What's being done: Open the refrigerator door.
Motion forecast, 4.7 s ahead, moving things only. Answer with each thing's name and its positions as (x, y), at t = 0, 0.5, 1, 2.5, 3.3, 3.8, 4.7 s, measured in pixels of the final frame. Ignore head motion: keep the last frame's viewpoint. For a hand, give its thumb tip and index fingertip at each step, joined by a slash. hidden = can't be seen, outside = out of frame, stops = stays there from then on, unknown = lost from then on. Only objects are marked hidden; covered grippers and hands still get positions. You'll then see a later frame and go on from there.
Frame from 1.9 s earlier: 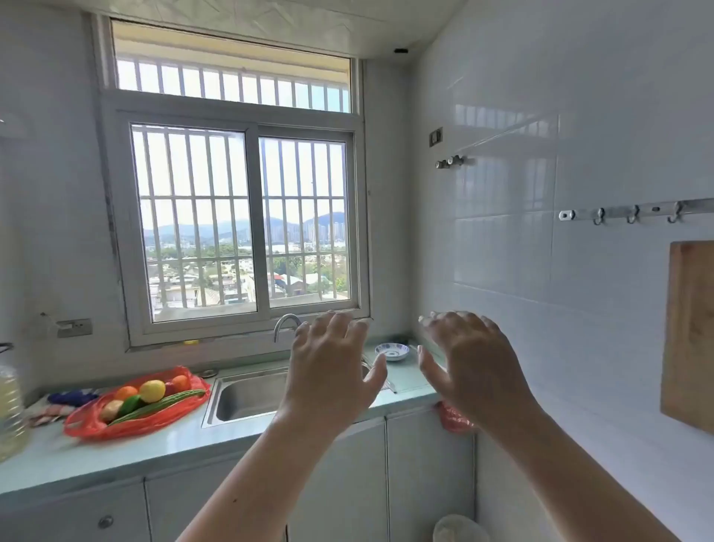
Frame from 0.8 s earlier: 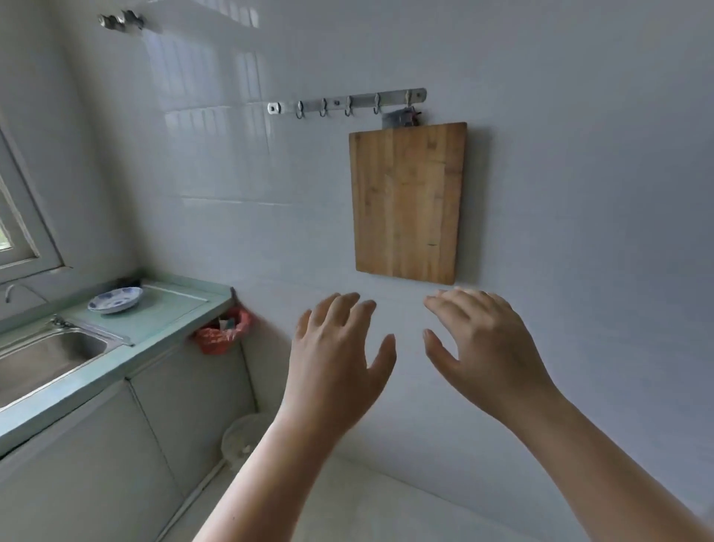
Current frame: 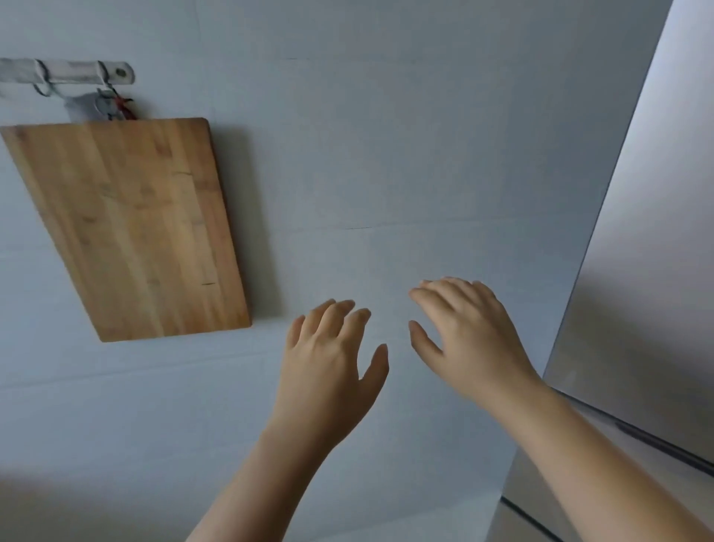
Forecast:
refrigerator door: (653, 246) (653, 246) outside outside hidden hidden hidden
left hand: (381, 343)/(361, 321) (412, 315)/(411, 299) (482, 287)/(480, 277) (511, 434)/(534, 408) unknown
right hand: (416, 316)/(419, 298) (469, 292)/(484, 283) (555, 272)/(572, 267) (600, 406)/(610, 421) unknown

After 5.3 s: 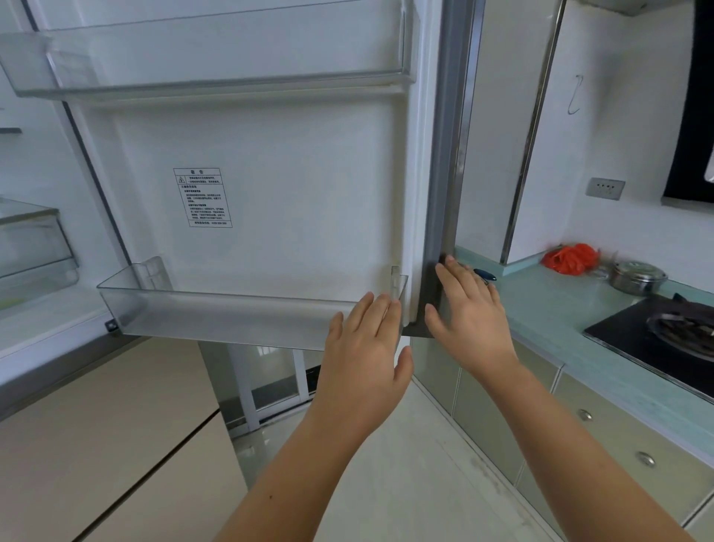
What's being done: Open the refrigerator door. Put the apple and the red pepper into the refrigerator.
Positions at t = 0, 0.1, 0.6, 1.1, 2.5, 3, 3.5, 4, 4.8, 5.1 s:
refrigerator door: (273, 173) (268, 176) (396, 469) stops
left hand: (404, 344)/(391, 312) (406, 348)/(394, 315) (465, 470)/(460, 425) outside unknown
right hand: (428, 306)/(438, 264) (435, 320)/(442, 283) (556, 491)/(566, 444) unknown

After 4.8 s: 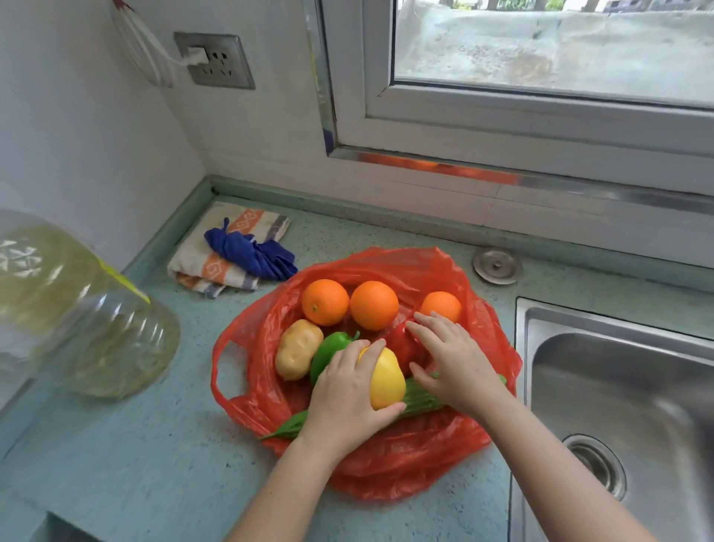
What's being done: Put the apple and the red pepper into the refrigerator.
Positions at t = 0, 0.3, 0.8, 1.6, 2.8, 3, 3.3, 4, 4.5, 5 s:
yellow apple: (379, 378) (358, 371) (345, 378) (381, 389) hidden hidden hidden hidden hidden hidden
red bell pepper: (406, 344) (401, 351) (405, 352) (483, 375) hidden hidden hidden hidden hidden hidden
left hand: (409, 398)/(386, 328) (388, 389)/(355, 326) (375, 394)/(338, 335) (420, 426)/(380, 336) unknown
right hand: (412, 367)/(408, 325) (402, 375)/(394, 325) (399, 373)/(392, 321) (454, 390)/(501, 342) unknown

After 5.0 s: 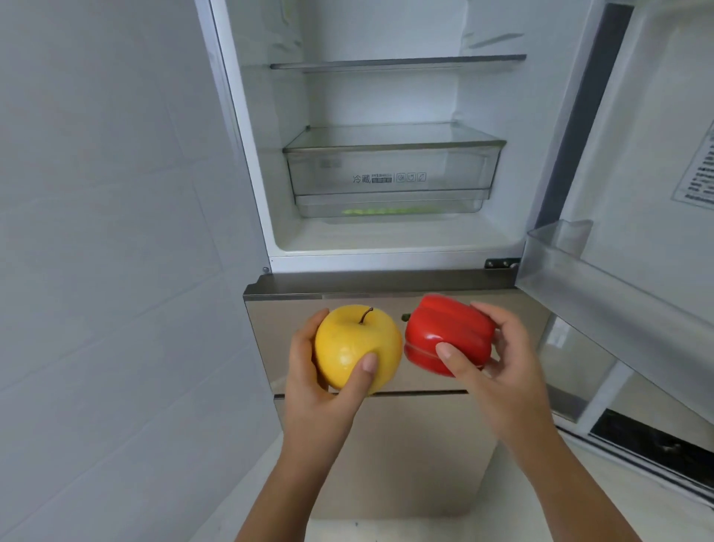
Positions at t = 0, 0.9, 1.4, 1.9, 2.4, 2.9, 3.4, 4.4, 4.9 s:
yellow apple: (357, 349) (352, 130) (356, 121) stops
red bell pepper: (448, 335) (409, 133) (414, 84) (411, 86) (409, 69) (365, 20) (346, 40) (339, 40) (339, 40)
left hand: (373, 362)/(335, 310) (367, 129)/(343, 106) (367, 118)/(346, 100) (364, 120)/(346, 98) (355, 120)/(334, 92) (329, 95)/(324, 81) (328, 95)/(326, 84) (326, 109)/(323, 96) (312, 180)/(309, 169)
right hand: (436, 351)/(471, 305) (405, 137)/(427, 116) (405, 88)/(430, 66) (401, 90)/(426, 70) (403, 77)/(426, 50) (355, 11)/outside (341, 30)/(351, 25) (358, 62)/(366, 35) (341, 188)/(348, 174)

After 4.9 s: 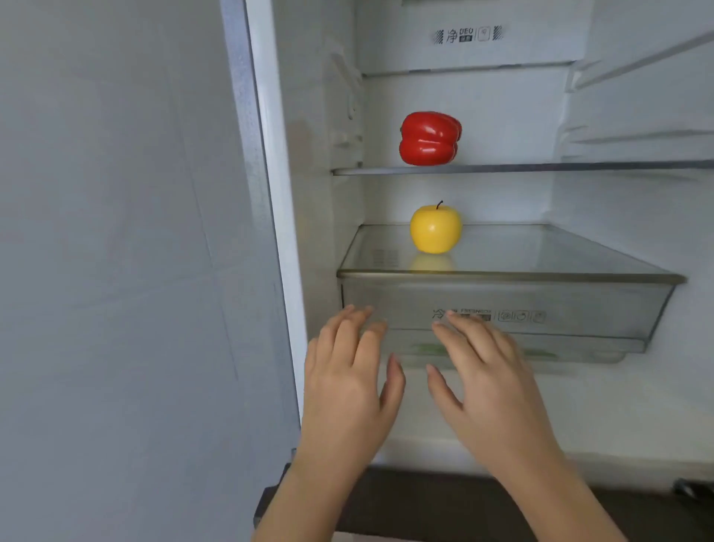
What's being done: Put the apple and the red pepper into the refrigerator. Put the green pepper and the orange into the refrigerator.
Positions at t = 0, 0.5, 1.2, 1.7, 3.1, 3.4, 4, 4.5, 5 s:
left hand: (388, 352)/(381, 326) outside unknown
right hand: (434, 364)/(440, 329) outside/(287, 518) unknown

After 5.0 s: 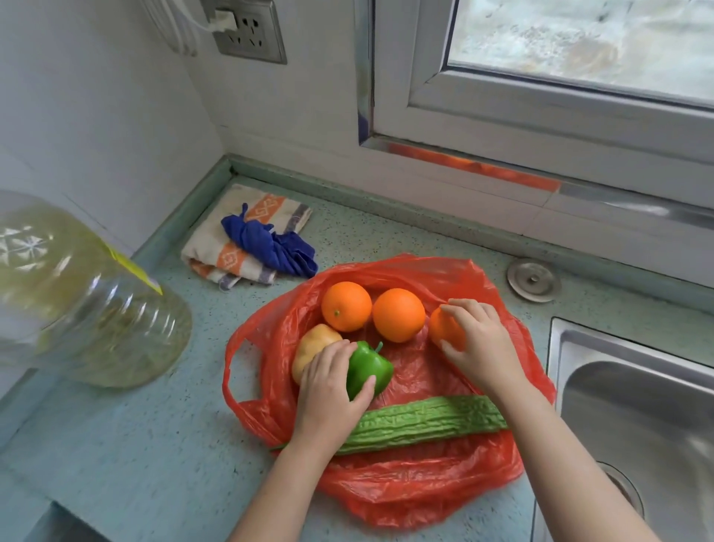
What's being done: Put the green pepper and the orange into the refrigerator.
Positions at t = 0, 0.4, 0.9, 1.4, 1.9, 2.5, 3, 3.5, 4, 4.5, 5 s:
green bell pepper: (367, 370) (369, 371) (372, 370) (369, 385) outside hidden hidden hidden hidden hidden hidden
orange: (450, 326) (446, 321) (447, 333) (487, 402) outside hidden hidden hidden hidden hidden hidden
left hand: (375, 373)/(357, 343) (384, 385)/(357, 343) (389, 381)/(358, 333) (383, 419)/(347, 340) outside/(401, 524) unknown
right hand: (443, 344)/(441, 311) (432, 335)/(437, 301) (427, 354)/(459, 304) (445, 425)/(508, 359) outside unknown

